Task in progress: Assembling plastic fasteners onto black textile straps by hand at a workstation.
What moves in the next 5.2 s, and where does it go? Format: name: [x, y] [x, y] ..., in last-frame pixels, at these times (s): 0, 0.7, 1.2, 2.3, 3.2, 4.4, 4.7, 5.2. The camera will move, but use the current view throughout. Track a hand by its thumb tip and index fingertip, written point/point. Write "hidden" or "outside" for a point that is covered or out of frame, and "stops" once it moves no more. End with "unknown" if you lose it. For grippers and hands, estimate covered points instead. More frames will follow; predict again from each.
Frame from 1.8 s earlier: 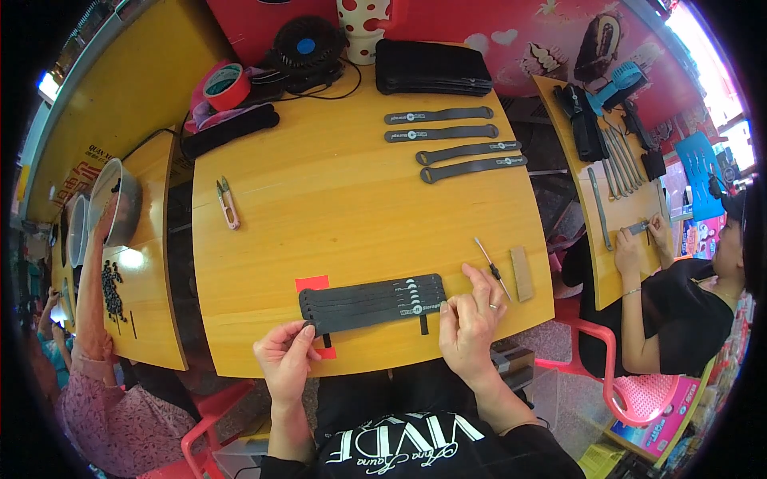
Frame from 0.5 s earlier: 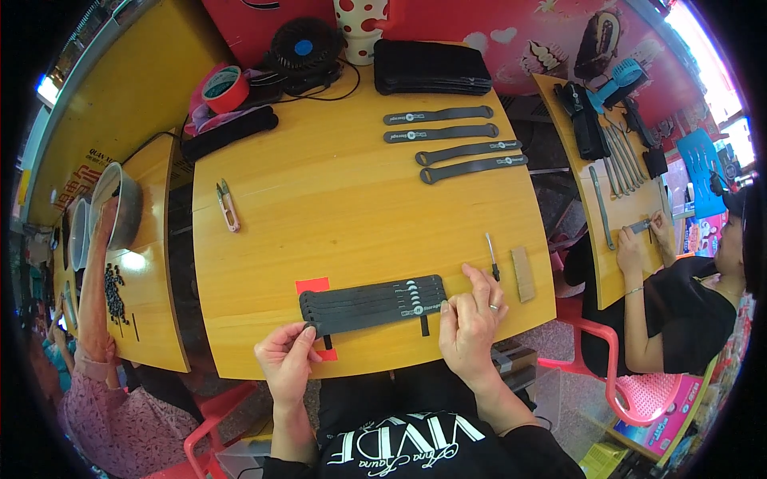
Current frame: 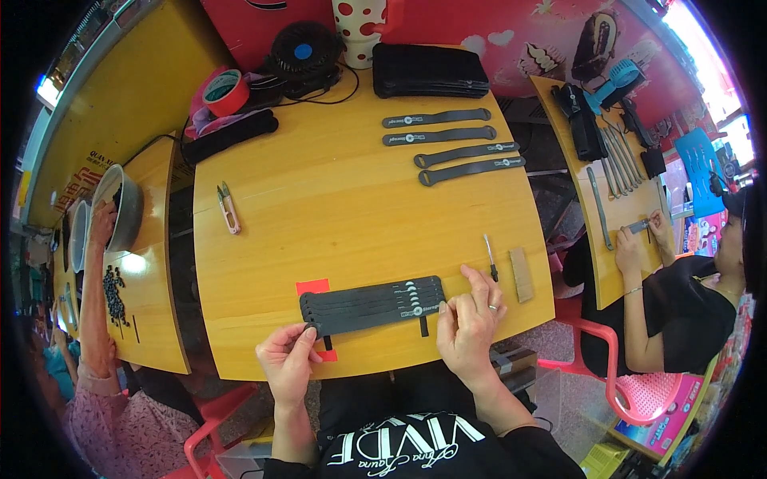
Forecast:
black textile strap with white logo: [374, 317] [370, 320] [373, 319] [369, 322] [374, 326] [394, 326] stops
left hand: [310, 331]/[312, 328] [310, 331]/[311, 327] [320, 325]/[315, 324] [309, 323]/[305, 321] [338, 348]/[319, 310] unknown
right hand: [446, 310]/[452, 311] [442, 312]/[450, 310] [449, 310]/[457, 308] [451, 308]/[458, 305] [457, 296]/[456, 279] [447, 306]/[433, 286] [445, 304]/[434, 285] [446, 299]/[433, 282]

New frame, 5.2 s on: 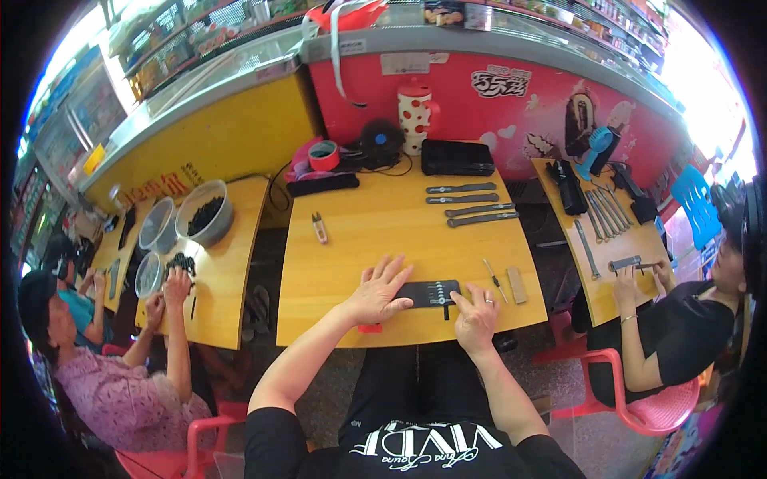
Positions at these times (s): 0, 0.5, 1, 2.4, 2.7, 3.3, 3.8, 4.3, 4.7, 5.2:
black textile strap with white logo: [483, 218] [490, 217] [482, 234] [418, 316] [416, 313] [417, 309] [416, 309] [414, 314] [465, 343] [413, 310]
left hand: [412, 302]/[408, 267] [460, 225]/[458, 223] [450, 244]/[448, 238] [373, 325]/[372, 319] [369, 321]/[367, 317] [365, 321]/[364, 316] [364, 321]/[362, 317] [367, 340]/[364, 333] [463, 398]/[467, 394] [361, 323]/[359, 323]
right hand: [465, 309]/[456, 294] [457, 312]/[457, 296] [461, 310]/[460, 293] [469, 321]/[468, 313] [467, 316]/[464, 309] [468, 315]/[467, 311] [466, 316]/[472, 312] stops

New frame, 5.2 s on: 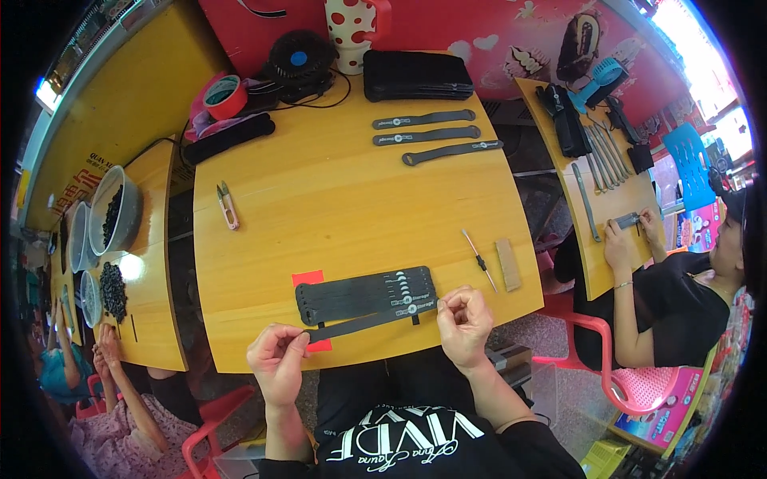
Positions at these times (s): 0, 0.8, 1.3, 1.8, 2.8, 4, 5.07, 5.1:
left hand: [303, 335]/[301, 337] [306, 329]/[303, 328] [306, 329]/[303, 327] [307, 328]/[303, 325] [305, 329]/[301, 326] [314, 319]/[307, 321] stops

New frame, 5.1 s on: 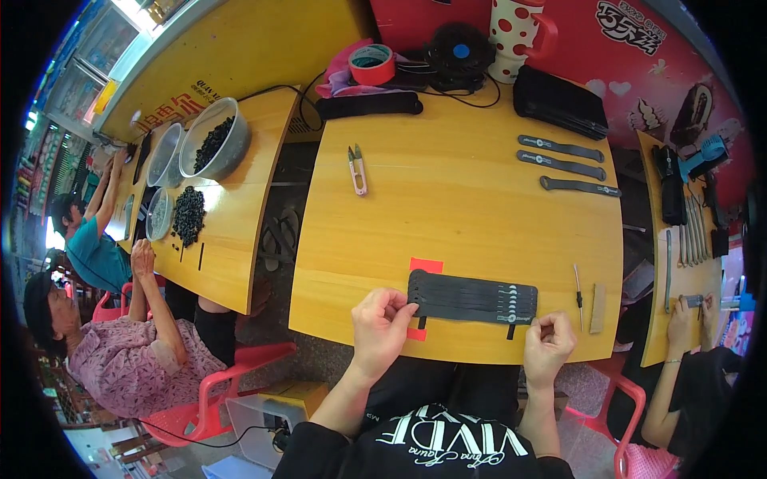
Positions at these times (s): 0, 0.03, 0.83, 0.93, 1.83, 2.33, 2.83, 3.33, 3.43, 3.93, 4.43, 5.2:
black textile strap with white logo: [581, 186] [581, 186] [581, 186] [581, 186] [581, 186] [581, 186] [581, 186] [581, 186] [581, 186] [582, 197] [608, 272] [478, 329]
left hand: [413, 305]/[405, 304] [413, 305]/[404, 304] [424, 363]/[414, 291] [422, 363]/[416, 292] [417, 353]/[416, 299] [415, 359]/[413, 298] [415, 359]/[411, 299] [422, 308]/[425, 283] [463, 267]/[466, 249] [535, 189]/[535, 184] [550, 258]/[552, 255] [414, 320]/[411, 314]
right hand: [538, 323]/[542, 328] [538, 323]/[542, 327] [419, 349]/[435, 315] [415, 350]/[430, 315] [442, 348]/[465, 315] [430, 345]/[461, 307] [500, 337]/[529, 310] [525, 320]/[544, 303] [539, 316]/[556, 304] [527, 319]/[546, 307] [557, 331]/[582, 302] [531, 335]/[533, 324]

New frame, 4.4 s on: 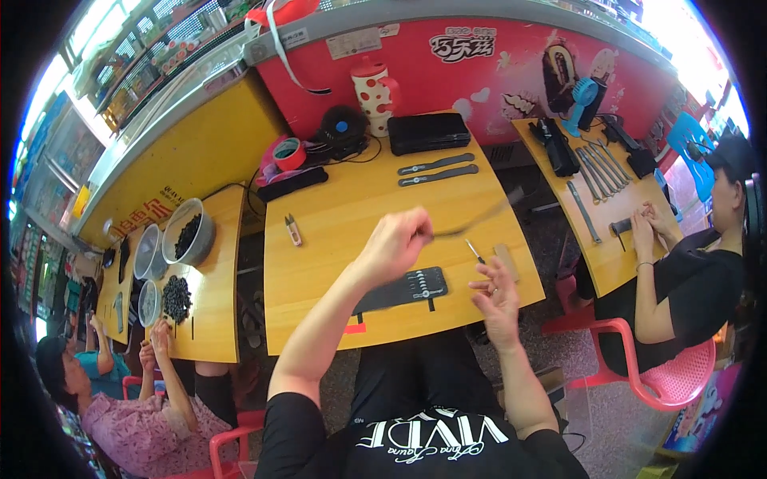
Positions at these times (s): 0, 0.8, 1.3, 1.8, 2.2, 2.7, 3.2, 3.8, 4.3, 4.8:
black textile strap with white logo: [470, 224] [401, 311] stops
left hand: [424, 237]/[424, 234] [357, 325]/[353, 320] stops
right hand: [470, 292]/[486, 264] [455, 306]/[453, 297] [454, 304]/[454, 291] [454, 303]/[457, 291] stops

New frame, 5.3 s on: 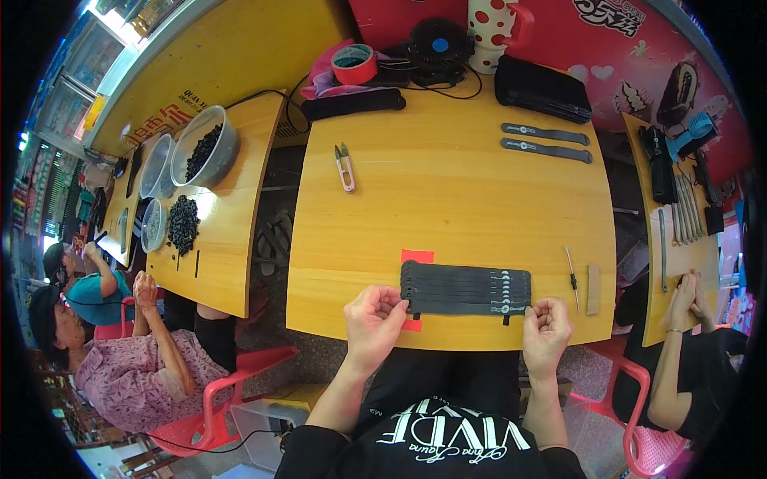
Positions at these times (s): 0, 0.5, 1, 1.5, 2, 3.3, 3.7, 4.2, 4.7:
black textile strap with white logo: [548, 150] [548, 150] [548, 150] [548, 150] [548, 150] [548, 150] [548, 150] [548, 150] [551, 165]
left hand: [404, 302]/[398, 298] [404, 301]/[399, 298] [404, 301]/[396, 296] [396, 295]/[391, 287] [431, 342]/[408, 294] [454, 346]/[442, 291] [413, 301]/[410, 272] [472, 188]/[472, 174] [504, 159]/[503, 153]

